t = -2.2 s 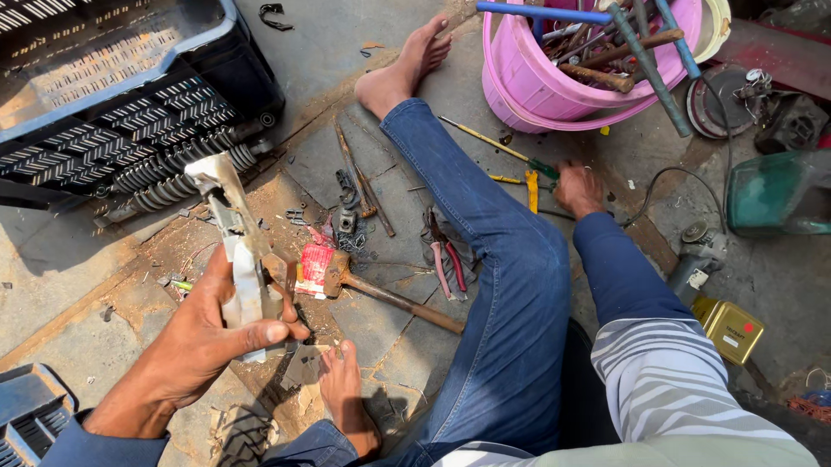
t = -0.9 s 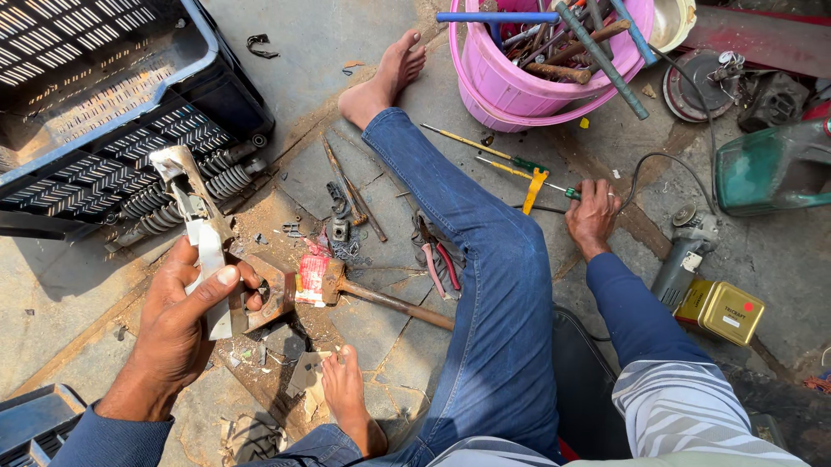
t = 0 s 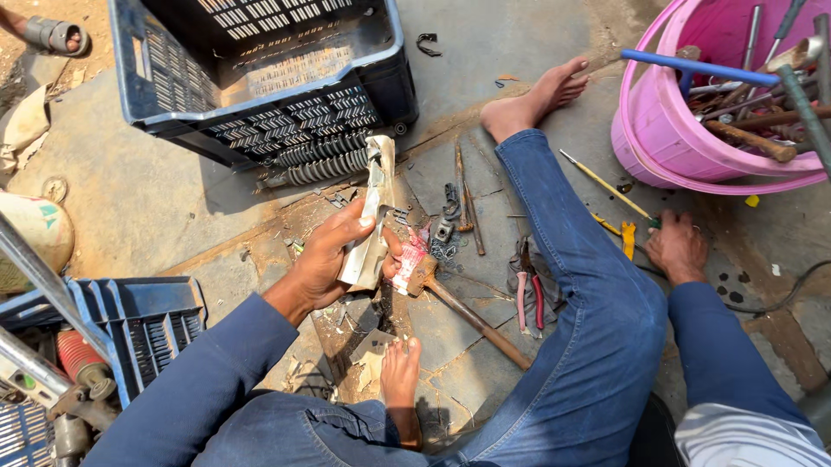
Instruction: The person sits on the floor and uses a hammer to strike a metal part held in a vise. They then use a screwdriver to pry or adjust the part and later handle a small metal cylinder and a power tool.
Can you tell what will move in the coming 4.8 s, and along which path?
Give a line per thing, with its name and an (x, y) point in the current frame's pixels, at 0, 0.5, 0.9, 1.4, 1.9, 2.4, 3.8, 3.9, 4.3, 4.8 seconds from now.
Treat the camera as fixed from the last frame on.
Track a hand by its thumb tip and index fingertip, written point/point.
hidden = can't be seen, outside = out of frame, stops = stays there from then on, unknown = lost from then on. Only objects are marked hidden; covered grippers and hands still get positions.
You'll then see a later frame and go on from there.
broken white plastic casing: (373, 214) (364, 184) (329, 170) (337, 169) (326, 180) (318, 182) (299, 169) (297, 167) (300, 174) (348, 182)
long yellow screwdriver with green handle: (615, 193) (527, 242) (440, 266) (442, 273) (437, 261) (431, 277) (417, 294) (417, 292) (415, 279) (505, 280)
left hand: (368, 216)/(388, 201) (371, 203)/(378, 185) (374, 213)/(351, 177) (385, 222)/(355, 175) (370, 225)/(351, 186) (363, 226)/(347, 186) (351, 215)/(328, 198) (350, 212)/(327, 196) (351, 210)/(327, 186) (356, 216)/(325, 174)
right hand: (649, 230)/(663, 213) (566, 328)/(570, 290) (491, 357)/(486, 314) (483, 359)/(479, 315) (484, 359)/(479, 315) (481, 372)/(472, 326) (460, 380)/(453, 337) (459, 376)/(452, 333) (461, 358)/(452, 317) (576, 360)/(568, 319)

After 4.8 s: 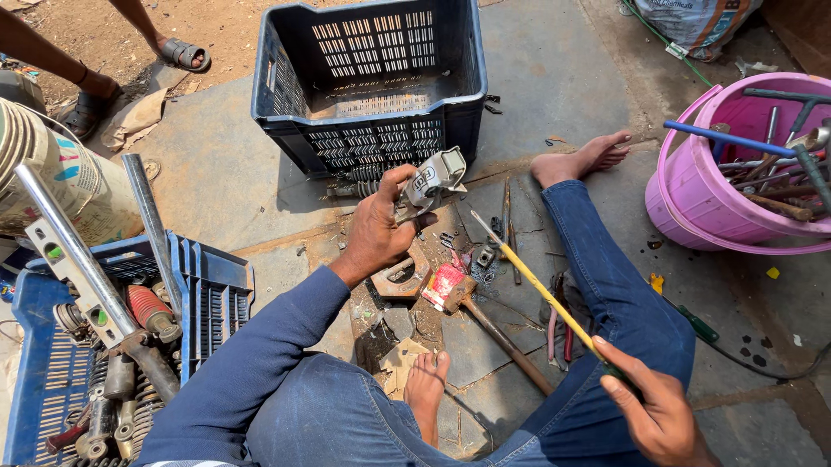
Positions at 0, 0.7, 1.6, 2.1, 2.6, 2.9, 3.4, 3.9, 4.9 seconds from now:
broken white plastic casing: (430, 183) (449, 186) (466, 209) (465, 208) (426, 167) (394, 211) (374, 258) (373, 246) (384, 275)
long yellow screwdriver with green handle: (547, 296) (589, 272) (624, 267) (612, 280) (508, 236) (447, 222) (431, 263) (447, 246) (459, 262)
left hand: (428, 215)/(416, 172) (436, 229)/(431, 178) (426, 226)/(428, 208) (424, 231)/(428, 205) (418, 217)/(400, 194) (411, 248)/(403, 247) (391, 287)/(384, 280) (380, 286)/(366, 268) (368, 312)/(366, 286)
right hand: (607, 381)/(602, 341) (666, 362)/(661, 314) (743, 348)/(698, 289) (693, 348)/(671, 308) (561, 309)/(547, 283) (480, 292)/(471, 269) (478, 314)/(470, 283) (503, 283)/(483, 254) (510, 275)/(487, 256)

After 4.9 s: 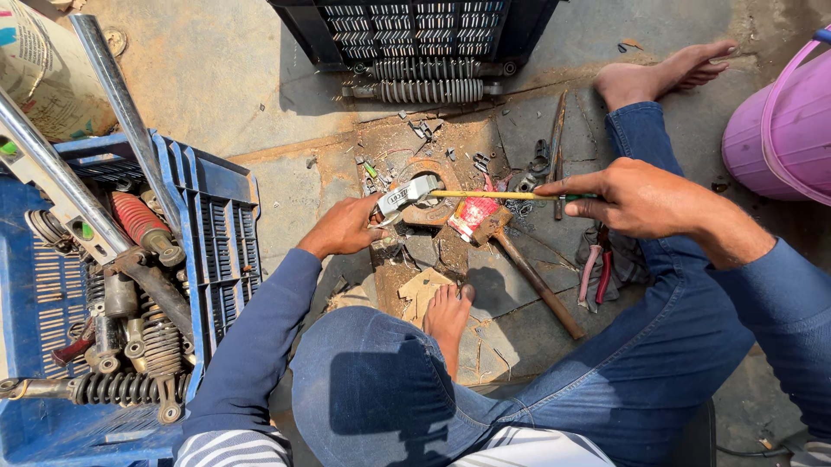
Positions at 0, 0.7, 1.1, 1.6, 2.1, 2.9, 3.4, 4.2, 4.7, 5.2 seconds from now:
broken white plastic casing: (405, 197) (400, 196) (406, 212) (396, 210) (390, 195) (362, 199) (370, 200) (377, 204) (358, 208) (358, 224)
long yellow screwdriver with green handle: (504, 195) (511, 195) (505, 211) (517, 202) (484, 199) (392, 214) (430, 193) (447, 192) (412, 211) (406, 229)
left hand: (387, 237)/(384, 208) (384, 240)/(380, 205) (395, 257)/(391, 228) (388, 255)/(384, 225) (399, 242)/(385, 221) (398, 223)/(391, 219) (396, 231)/(387, 215) (397, 240)/(389, 227) (386, 244)/(375, 238) (393, 249)/(383, 248)
right hand: (565, 215)/(537, 190) (574, 211)/(548, 190) (568, 232)/(552, 211) (585, 223)/(561, 198) (546, 234)/(533, 208) (424, 257)/(420, 234) (481, 235)/(470, 206) (491, 225)/(483, 200) (450, 243)/(445, 225) (439, 256)/(435, 240)

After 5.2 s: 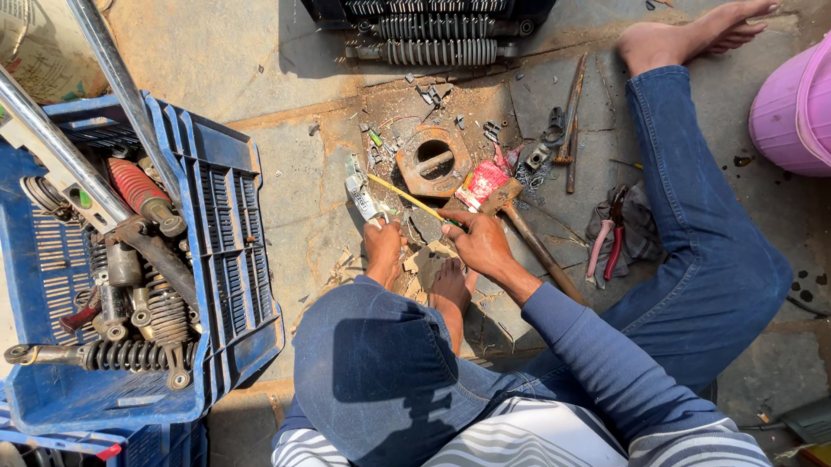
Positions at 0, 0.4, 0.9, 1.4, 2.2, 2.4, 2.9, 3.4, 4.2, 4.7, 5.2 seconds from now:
broken white plastic casing: (362, 195) (363, 196) (381, 174) (382, 182) (404, 179) (406, 177) (415, 186) (420, 187) (468, 145) (541, 127) (602, 112)
long yellow screwdriver with green handle: (412, 200) (405, 210) (445, 177) (436, 164) (467, 177) (470, 192) (463, 211) stops
left hand: (398, 220)/(388, 220) (398, 224)/(387, 223) (407, 225)/(390, 202) (414, 216)/(403, 206) (418, 215)/(411, 192) (415, 210)/(418, 190) (404, 207)/(431, 198) (428, 210)/(438, 196) (394, 189)/(394, 182) (387, 85)/(382, 53) (454, 309)/(485, 253)
right hand: (445, 228)/(442, 212) (435, 243)/(432, 224) (485, 212)/(478, 193) (453, 204)/(453, 183) (489, 229)/(491, 203) (498, 252)/(500, 233) (465, 240)/(465, 228) (442, 228)/(437, 218) (494, 179)/(486, 185) (587, 156)/(550, 157) (630, 158)/(587, 146)

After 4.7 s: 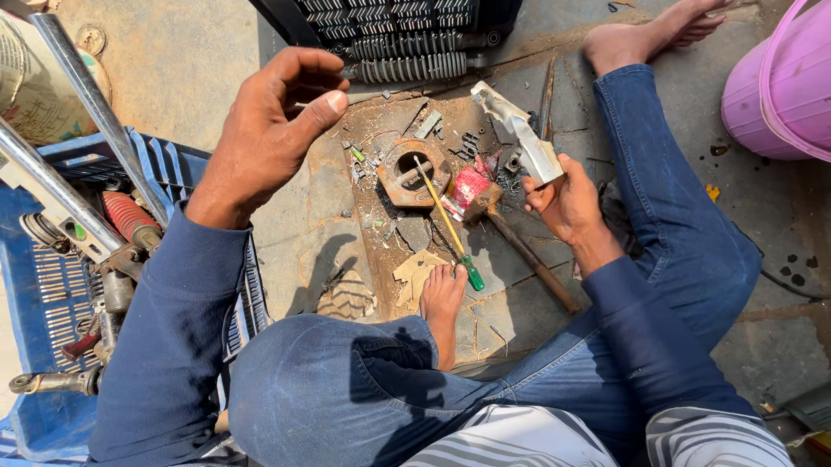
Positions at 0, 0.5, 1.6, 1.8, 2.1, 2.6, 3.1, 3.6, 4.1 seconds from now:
broken white plastic casing: (517, 132) (575, 114) hidden hidden hidden hidden hidden hidden hidden
long yellow screwdriver with green handle: (447, 221) (447, 221) (447, 221) (447, 221) (447, 221) (447, 221) (446, 215) (544, 159) (604, 162)
left hand: (348, 106)/(343, 76) (434, 315)/(460, 258) (416, 263)/(436, 208) (419, 266)/(438, 213) (422, 246)/(439, 195) (363, 179)/(358, 162) (410, 271)/(407, 266) (415, 267)/(410, 261) (406, 263)/(402, 256)
right hand: (564, 157)/(529, 160) (607, 156)/(564, 147) (665, 58)/(645, 54) (545, 150)/(537, 145) (536, 172)/(532, 167) (534, 197)/(542, 183) (453, 266)/(463, 252) (546, 210)/(555, 205) (577, 218)/(594, 216)

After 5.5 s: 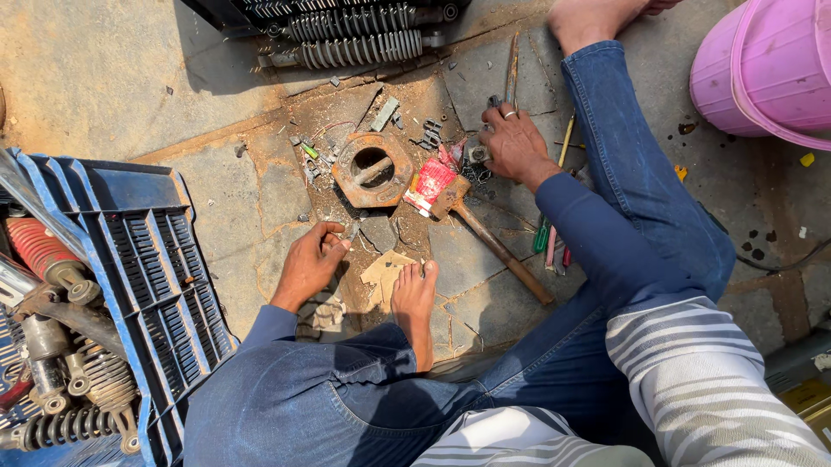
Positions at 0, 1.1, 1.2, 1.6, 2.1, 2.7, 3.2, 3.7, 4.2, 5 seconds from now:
small metal cylinder: (478, 153) (481, 189) (479, 189) (474, 203) (475, 206) (436, 203) (355, 184) (356, 186) (358, 189) (328, 160)
left hand: (349, 244)/(340, 230) (465, 239)/(488, 178) (459, 235)/(481, 177) (448, 229)/(465, 182) (457, 249)/(475, 196) (425, 246)/(427, 206) (343, 212)/(353, 185) unknown
right hand: (490, 161)/(485, 144) (488, 214)/(488, 167) (485, 218)/(492, 173) (475, 237)/(501, 199) (471, 246)/(495, 205) outside (793, 420)/(821, 420) (728, 450)/(756, 448) (713, 455)/(711, 459) (696, 464)/outside

